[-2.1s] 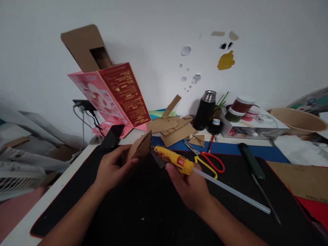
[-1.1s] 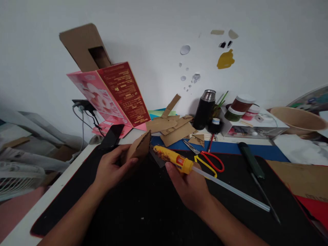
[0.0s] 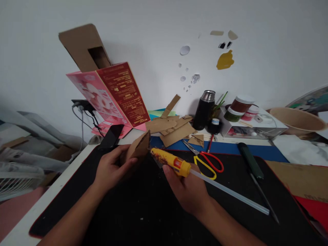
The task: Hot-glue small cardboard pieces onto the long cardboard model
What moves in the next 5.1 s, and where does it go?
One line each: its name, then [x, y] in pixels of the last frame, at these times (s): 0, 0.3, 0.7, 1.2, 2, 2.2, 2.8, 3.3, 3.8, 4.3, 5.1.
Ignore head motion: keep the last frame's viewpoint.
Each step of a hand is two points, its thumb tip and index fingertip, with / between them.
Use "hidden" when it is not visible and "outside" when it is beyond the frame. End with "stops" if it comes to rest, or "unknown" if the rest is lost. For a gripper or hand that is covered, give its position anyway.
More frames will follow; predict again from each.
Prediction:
right hand: [164, 165]/[159, 169] [166, 163]/[160, 166] [165, 165]/[160, 170] [165, 164]/[159, 167] [167, 162]/[160, 163] [168, 162]/[160, 163] [169, 160]/[164, 167] [168, 161]/[163, 166] [167, 161]/[161, 165] [169, 160]/[164, 166] [169, 161]/[164, 168]

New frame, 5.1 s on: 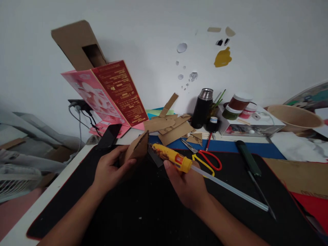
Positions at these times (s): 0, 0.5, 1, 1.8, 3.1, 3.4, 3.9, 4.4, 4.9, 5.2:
yellow hot glue gun: [172, 157] [173, 157] [174, 157] [174, 157] [175, 155] [176, 155] [179, 153] [181, 151] [177, 153] [174, 156]
right hand: [166, 160]/[161, 167] [166, 159]/[164, 170] [166, 159]/[161, 167] [167, 159]/[163, 168] [167, 158]/[163, 165] [169, 157]/[163, 163] [170, 155]/[168, 168] [172, 153]/[177, 174] [170, 156]/[168, 169] [168, 158]/[165, 169]

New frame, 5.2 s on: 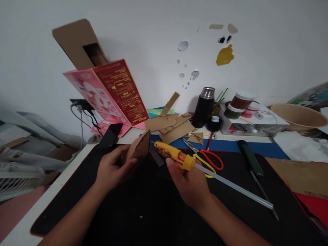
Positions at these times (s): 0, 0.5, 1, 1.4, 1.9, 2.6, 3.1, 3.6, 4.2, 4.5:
right hand: [168, 158]/[165, 168] [167, 160]/[165, 170] [166, 160]/[161, 165] [166, 160]/[160, 164] [166, 159]/[161, 163] [165, 160]/[161, 166] [166, 160]/[161, 165] [165, 160]/[160, 167] [165, 161]/[162, 171] [165, 161]/[162, 170]

